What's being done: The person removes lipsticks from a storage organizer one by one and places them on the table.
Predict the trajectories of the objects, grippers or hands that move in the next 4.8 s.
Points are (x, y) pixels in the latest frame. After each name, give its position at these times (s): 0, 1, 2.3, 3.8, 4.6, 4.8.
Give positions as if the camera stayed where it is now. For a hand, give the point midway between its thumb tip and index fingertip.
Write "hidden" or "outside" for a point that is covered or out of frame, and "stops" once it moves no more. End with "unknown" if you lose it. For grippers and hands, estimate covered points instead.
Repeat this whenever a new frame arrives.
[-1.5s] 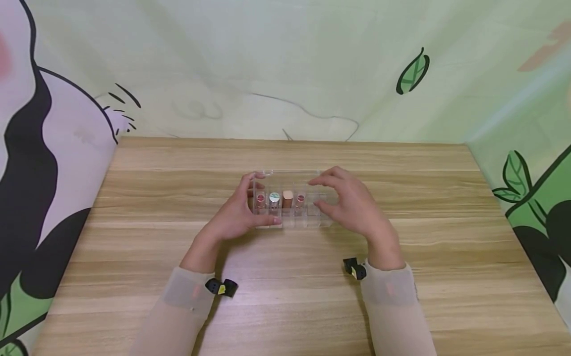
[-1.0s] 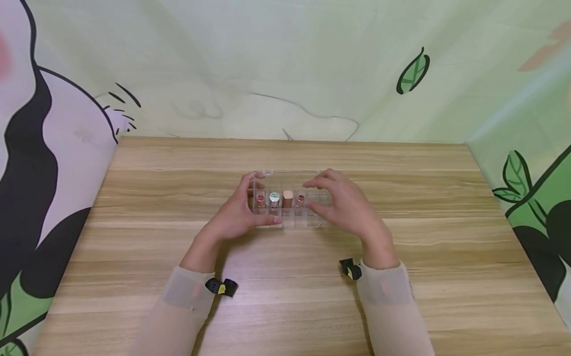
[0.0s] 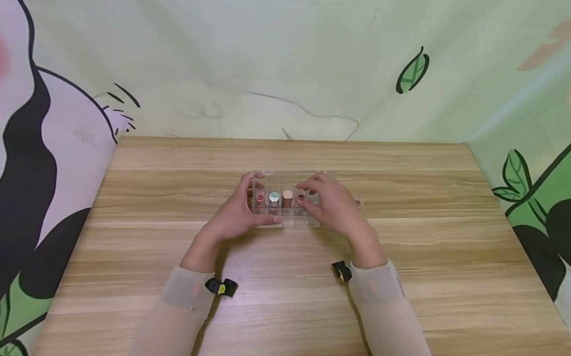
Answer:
clear and gold lipstick with red end label: (300, 201) (300, 200) (300, 199) (315, 190) (324, 186) (327, 184)
right hand: (293, 195) (293, 193) (293, 193) (312, 181) (325, 176) (327, 176)

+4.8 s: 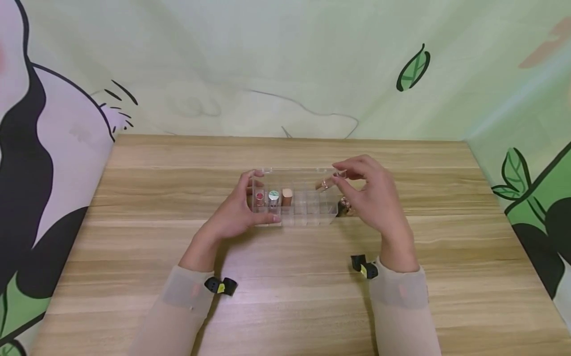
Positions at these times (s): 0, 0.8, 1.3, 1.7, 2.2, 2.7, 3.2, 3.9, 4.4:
clear and gold lipstick with red end label: (327, 183) (335, 182) (341, 181) (347, 181) (358, 181) (366, 180) (368, 181) (372, 184) (373, 187)
right hand: (327, 174) (335, 173) (340, 172) (347, 172) (357, 171) (363, 172) (366, 172) (368, 174) (368, 177)

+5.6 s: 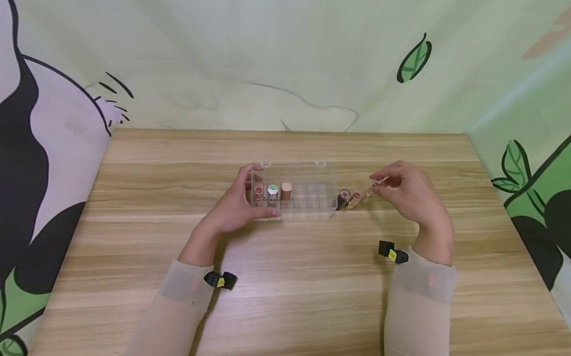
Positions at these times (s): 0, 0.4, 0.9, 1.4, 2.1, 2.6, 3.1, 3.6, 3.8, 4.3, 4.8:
clear and gold lipstick with red end label: (371, 190) (369, 193) (366, 197) stops
right hand: (362, 183) (360, 187) (358, 190) (357, 190) (358, 191) (356, 190) (355, 190) (349, 183) (346, 181) (328, 180) (301, 180)

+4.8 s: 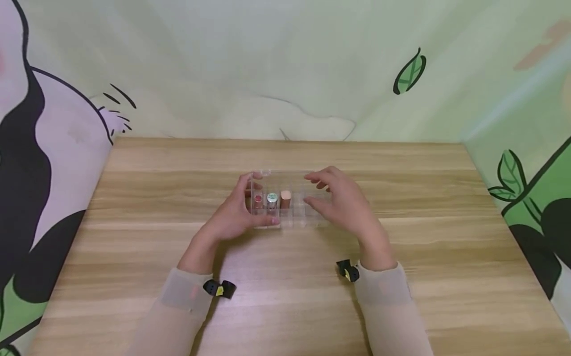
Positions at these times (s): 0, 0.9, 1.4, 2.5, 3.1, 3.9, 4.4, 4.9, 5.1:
tan square lipstick: (285, 199) (286, 200) (288, 199) (297, 191) (335, 182) (364, 179) (376, 180) (383, 181) (385, 183)
right hand: (301, 187) (279, 196) (281, 194) (295, 184) (334, 176) (364, 171) (373, 171) (379, 172) (380, 172)

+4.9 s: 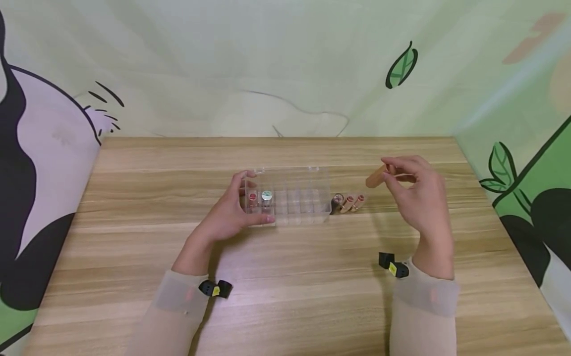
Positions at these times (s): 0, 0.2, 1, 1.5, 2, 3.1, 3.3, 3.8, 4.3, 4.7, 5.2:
tan square lipstick: (377, 177) (378, 179) (379, 185) (378, 190) (373, 196) (370, 202) stops
right hand: (372, 167) (373, 168) (373, 176) (371, 181) (367, 190) (361, 194) (359, 194) (360, 194) (360, 193) (359, 189) (355, 185)

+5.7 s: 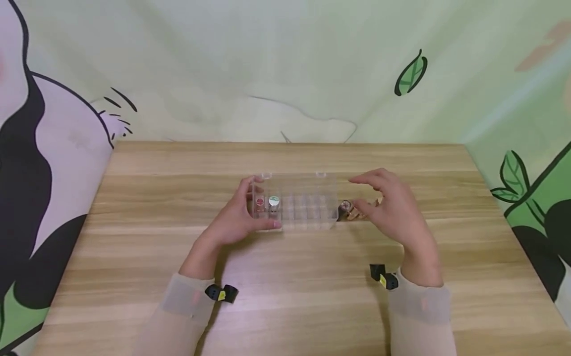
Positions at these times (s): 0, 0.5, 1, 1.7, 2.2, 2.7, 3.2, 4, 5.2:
silver-capped red lipstick: (274, 204) (274, 204) (274, 204) (274, 204) (274, 204) (274, 204) (274, 202) (280, 196) (349, 187)
right hand: (343, 189) (321, 194) (311, 196) (298, 201) (286, 200) (273, 200) (270, 201) (278, 191) (349, 181)

